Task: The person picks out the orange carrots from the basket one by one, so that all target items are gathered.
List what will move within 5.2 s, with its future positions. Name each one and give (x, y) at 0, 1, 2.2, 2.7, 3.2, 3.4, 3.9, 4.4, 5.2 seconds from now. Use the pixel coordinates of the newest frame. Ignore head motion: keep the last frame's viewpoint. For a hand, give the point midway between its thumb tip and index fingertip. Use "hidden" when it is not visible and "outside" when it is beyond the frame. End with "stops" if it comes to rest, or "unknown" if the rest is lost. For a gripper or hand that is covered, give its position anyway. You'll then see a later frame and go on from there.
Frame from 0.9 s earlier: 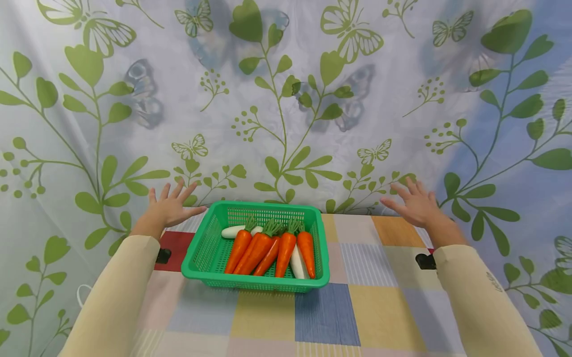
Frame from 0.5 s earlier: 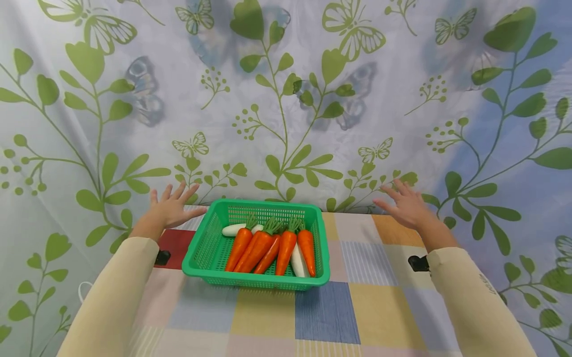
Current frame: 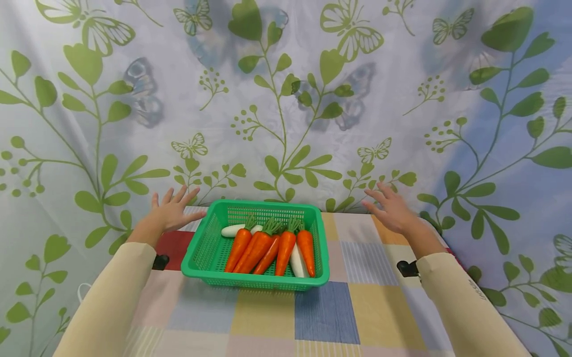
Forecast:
left hand: (204, 201) (208, 207) (208, 219) stops
right hand: (370, 197) (337, 212) (309, 231) (304, 234) (302, 233) (302, 233) (303, 238) stops

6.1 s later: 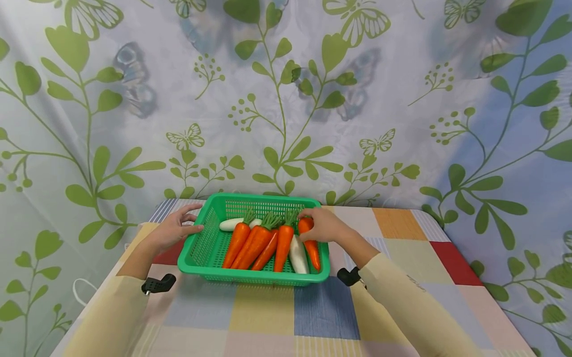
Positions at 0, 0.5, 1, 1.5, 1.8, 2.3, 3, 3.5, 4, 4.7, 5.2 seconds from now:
orange carrot with green top: (309, 243) (313, 236) (314, 229) (315, 226) (319, 223) (337, 224) (346, 236) (348, 245) stops
right hand: (303, 229) (308, 219) (310, 213) (314, 209) (321, 207) (341, 207) (350, 220) (350, 230) (350, 237) stops

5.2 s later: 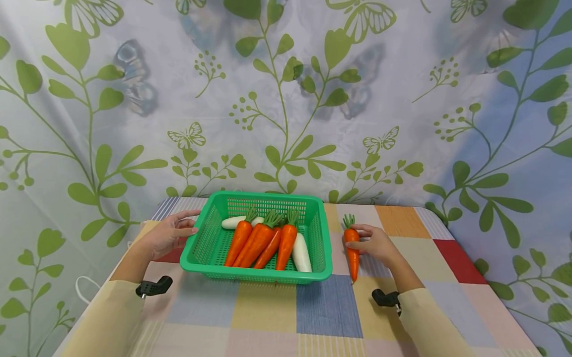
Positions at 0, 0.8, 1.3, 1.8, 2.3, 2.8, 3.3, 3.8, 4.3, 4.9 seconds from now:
right hand: (353, 236) (354, 234) (350, 226) (332, 224) (316, 221) (301, 220) (291, 221) (288, 226) (286, 230) (285, 233)

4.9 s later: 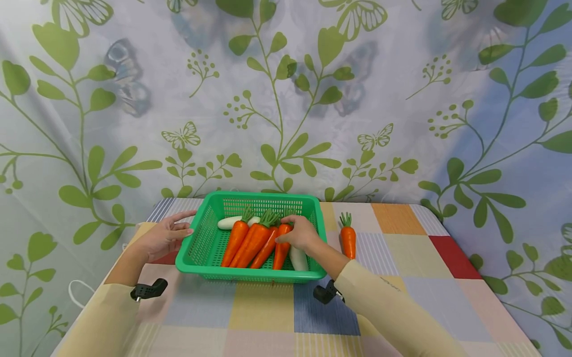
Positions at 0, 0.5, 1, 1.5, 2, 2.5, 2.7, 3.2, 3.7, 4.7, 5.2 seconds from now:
orange carrot with green top: (282, 246) (282, 245) (282, 244) (283, 242) (284, 239) (289, 230) (294, 226) (303, 225) (327, 224) (366, 238) (367, 244)
right hand: (281, 232) (282, 232) (280, 232) (281, 230) (284, 223) (292, 214) (298, 209) (310, 207) (339, 206) (374, 221) (373, 228)

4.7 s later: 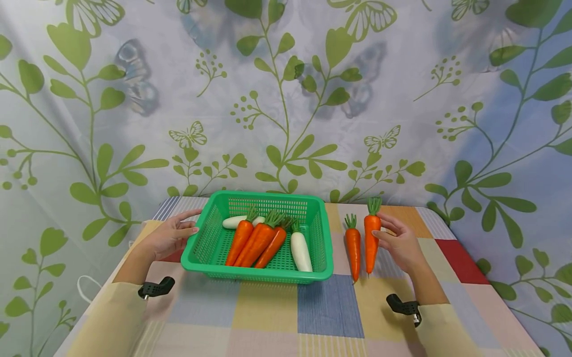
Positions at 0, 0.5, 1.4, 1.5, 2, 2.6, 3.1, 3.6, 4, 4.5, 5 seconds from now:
orange carrot with green top: (372, 240) (371, 246) (369, 248) (370, 248) (370, 249) (371, 251) (368, 251) (372, 257) stops
right hand: (380, 223) (379, 229) (372, 234) (372, 234) (373, 234) (373, 235) (373, 234) (371, 235) (368, 235) (367, 230) (363, 224)

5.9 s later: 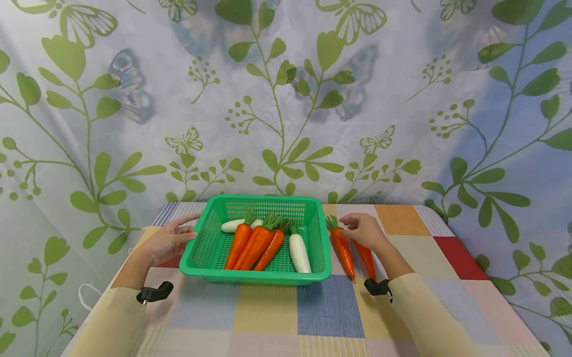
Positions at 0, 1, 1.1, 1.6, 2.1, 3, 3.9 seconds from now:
right hand: (344, 228) (338, 235) (338, 235) (342, 235) (344, 234) (322, 216) (280, 228)

